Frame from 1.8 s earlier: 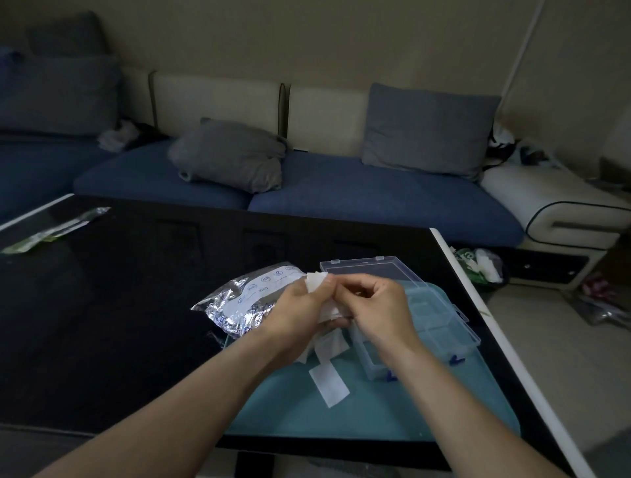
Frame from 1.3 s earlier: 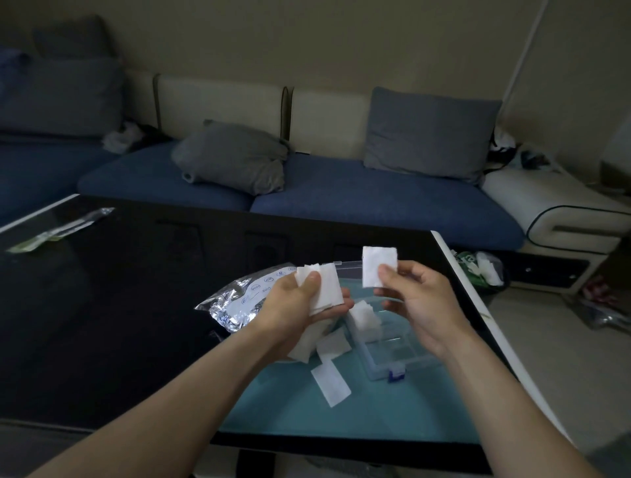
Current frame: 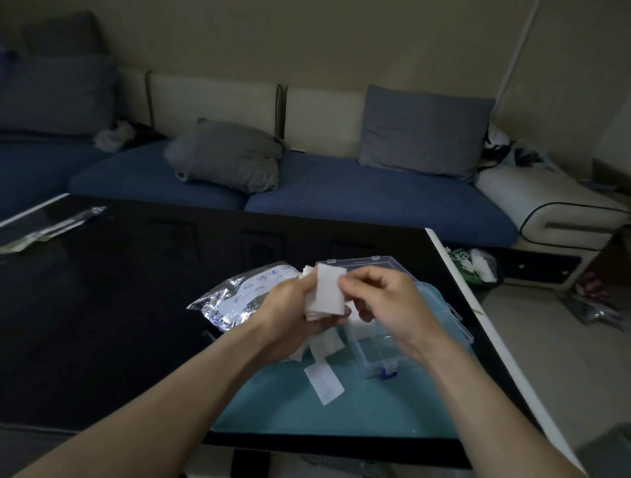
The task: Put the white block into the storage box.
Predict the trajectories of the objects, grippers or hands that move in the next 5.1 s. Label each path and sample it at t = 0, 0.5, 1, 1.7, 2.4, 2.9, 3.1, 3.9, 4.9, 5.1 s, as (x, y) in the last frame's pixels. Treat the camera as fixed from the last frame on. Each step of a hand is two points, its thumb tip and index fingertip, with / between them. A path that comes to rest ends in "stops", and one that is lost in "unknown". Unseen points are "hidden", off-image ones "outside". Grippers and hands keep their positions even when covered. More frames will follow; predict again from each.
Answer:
stack of white cotton pads: (324, 292) (317, 318) (298, 289) (294, 286) (305, 293) (305, 295) (314, 308) (321, 330) (404, 268) (395, 288)
single white cotton pad: (323, 381) (323, 381) (328, 398) (343, 318) (337, 314) (340, 300) (343, 293) hidden hidden hidden
single white cotton pad: (326, 343) (326, 343) (316, 358) (356, 300) (360, 297) (343, 301) (342, 292) hidden hidden hidden
left hand: (327, 271)/(348, 288) (341, 305)/(350, 308) (322, 291)/(313, 279) (313, 289)/(315, 291) (335, 295)/(329, 297) (332, 275)/(335, 294) (332, 259)/(353, 294) (346, 324)/(357, 316) (365, 335)/(365, 331) (374, 334)/(371, 318)
right hand: (340, 280)/(337, 286) (306, 351)/(304, 289) (308, 373)/(314, 341) (345, 322)/(352, 312) (359, 288)/(360, 290) (339, 296)/(349, 289) (347, 285)/(348, 286) (307, 355)/(304, 293) (412, 269)/(413, 258) (407, 276)/(397, 262)

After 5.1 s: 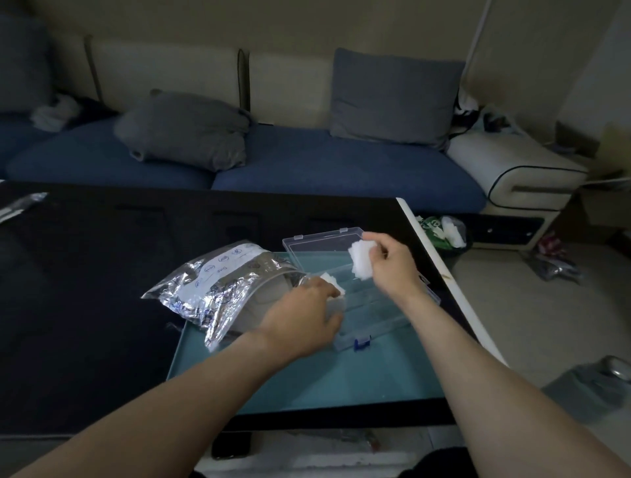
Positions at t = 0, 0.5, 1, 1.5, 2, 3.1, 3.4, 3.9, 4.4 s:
stack of white cotton pads: (363, 259) (341, 283) (342, 289) (349, 292) stops
stack of white cotton pads: hidden hidden hidden hidden hidden hidden (248, 313) (257, 305) (274, 285)
silver foil bag with white label: (225, 289) (225, 289) (225, 289) (225, 289) (210, 292) (203, 294) (200, 297) (206, 302) (226, 303)
left hand: (342, 308)/(339, 291) (333, 317)/(330, 296) (332, 318)/(331, 296) (293, 244)/(290, 246) (246, 256)/(246, 265) (238, 260)/(242, 270) (241, 260)/(243, 270) (242, 253)/(244, 261) (246, 256)/(250, 266)
right hand: (375, 247)/(364, 233) (354, 275)/(353, 272) (348, 290)/(348, 278) (359, 248)/(347, 245) (263, 308)/(263, 270) (237, 296)/(237, 297) (246, 301)/(241, 291) (247, 290)/(251, 293) (296, 285)/(288, 279)

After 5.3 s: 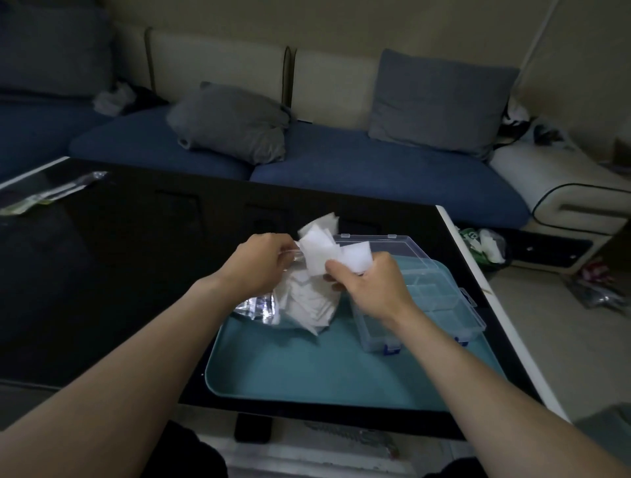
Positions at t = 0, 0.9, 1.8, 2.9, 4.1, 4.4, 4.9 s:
stack of white cotton pads: (332, 252) (336, 243) (356, 257) (355, 274) (314, 245) (336, 253) (347, 272)
silver foil bag with white label: (271, 294) (257, 275) stops
left hand: (291, 254)/(296, 254) (327, 234)/(322, 234) (333, 244)/(336, 248) (343, 259)/(348, 275) (309, 226)/(307, 237) (329, 232)/(327, 244) (365, 251)/(364, 278)
right hand: (327, 263)/(335, 280) (368, 236)/(348, 269) (377, 246)/(379, 256) (361, 273)/(380, 232) (365, 236)/(365, 223) (347, 262)/(347, 253) (348, 265)/(370, 271)

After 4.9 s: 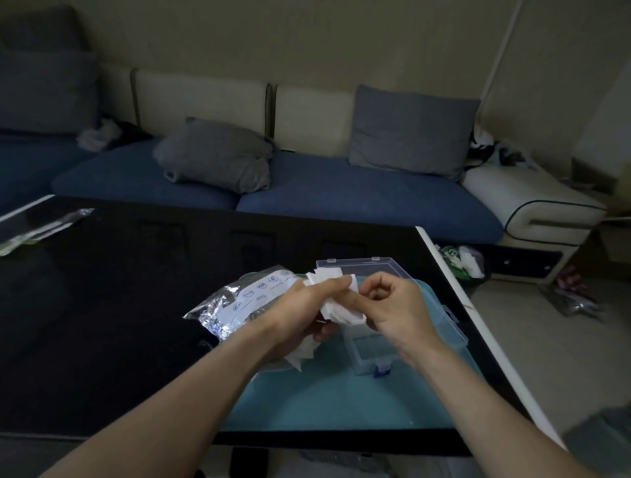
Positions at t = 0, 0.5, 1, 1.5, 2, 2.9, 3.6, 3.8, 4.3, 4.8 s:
stack of white cotton pads: (335, 298) (330, 298) (346, 315) (348, 318) (342, 325) (332, 315) (335, 332) (334, 348) (343, 340) (388, 300)
left hand: (350, 277)/(351, 303) (348, 303)/(353, 298) (372, 299)/(377, 296) (375, 318)/(381, 312) (365, 312)/(368, 307) (361, 301)/(366, 301) (357, 321)/(365, 310) (348, 341)/(368, 331) (367, 363)/(386, 342) (358, 328)/(366, 322)
right hand: (336, 291)/(357, 296) (333, 329)/(341, 257) (333, 346)/(335, 283) (326, 345)/(323, 275) (318, 349)/(314, 261) (316, 345)/(330, 246) (315, 351)/(309, 288) (316, 372)/(299, 294) (345, 337)/(340, 312) (394, 293)/(382, 278)

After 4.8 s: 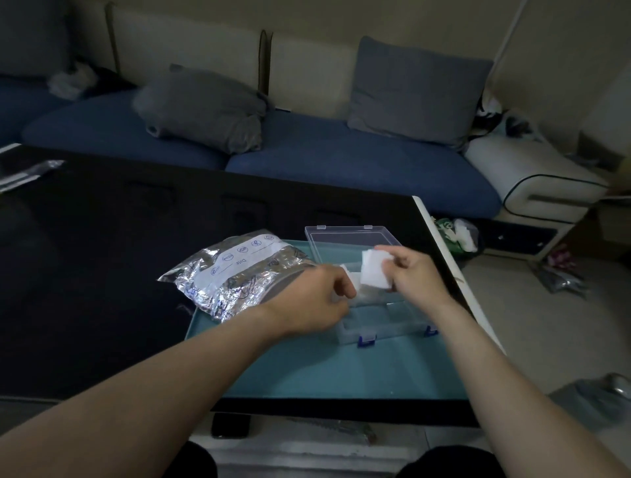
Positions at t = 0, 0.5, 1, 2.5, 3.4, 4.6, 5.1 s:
stack of white cotton pads: (377, 269) (358, 273) (364, 278) (364, 278) hidden hidden hidden
stack of white cotton pads: hidden hidden hidden (276, 270) (327, 241) (308, 273) (306, 278)
silver foil bag with white label: (240, 275) (240, 275) (240, 275) (223, 279) (220, 265) stops
left hand: (344, 297)/(352, 291) (353, 306)/(345, 291) (307, 246)/(319, 232) (263, 241)/(263, 239) (333, 230)/(326, 235) (311, 248)/(333, 268) (308, 249)/(330, 275)
right hand: (384, 262)/(373, 246) (366, 268)/(368, 264) (371, 260)/(364, 258) (293, 279)/(289, 279) (338, 247)/(332, 242) (322, 263)/(329, 261) (320, 273)/(324, 265)

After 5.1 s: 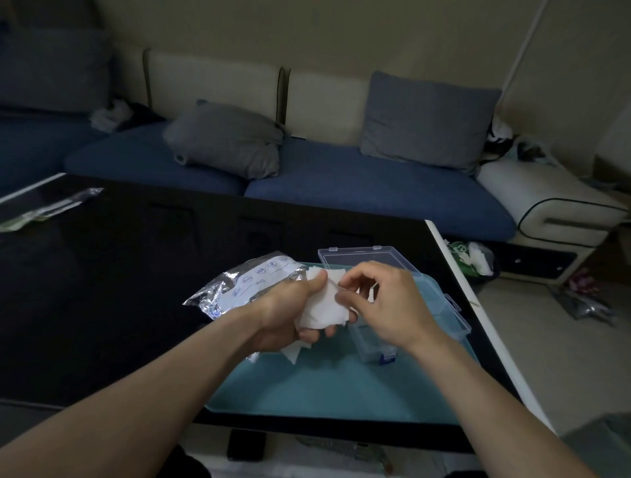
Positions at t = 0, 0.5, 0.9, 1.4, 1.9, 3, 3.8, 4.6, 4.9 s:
stack of white cotton pads: (324, 300) (318, 305) (318, 287) (320, 287) (310, 293) (323, 292) (323, 322) (322, 289) (321, 299)
left hand: (327, 272)/(347, 297) (322, 272)/(339, 301) (309, 261)/(326, 291) (314, 260)/(329, 296) (303, 265)/(333, 283) (325, 310)/(333, 302) (339, 295)/(353, 320) (345, 303)/(346, 292) (349, 303)/(362, 289)
right hand: (338, 295)/(341, 288) (321, 309)/(322, 274) (334, 276)/(348, 274) (309, 306)/(331, 293) (305, 306)/(324, 292) (327, 276)/(332, 268) (322, 304)/(336, 273) (313, 318)/(309, 262) (302, 338)/(300, 263)

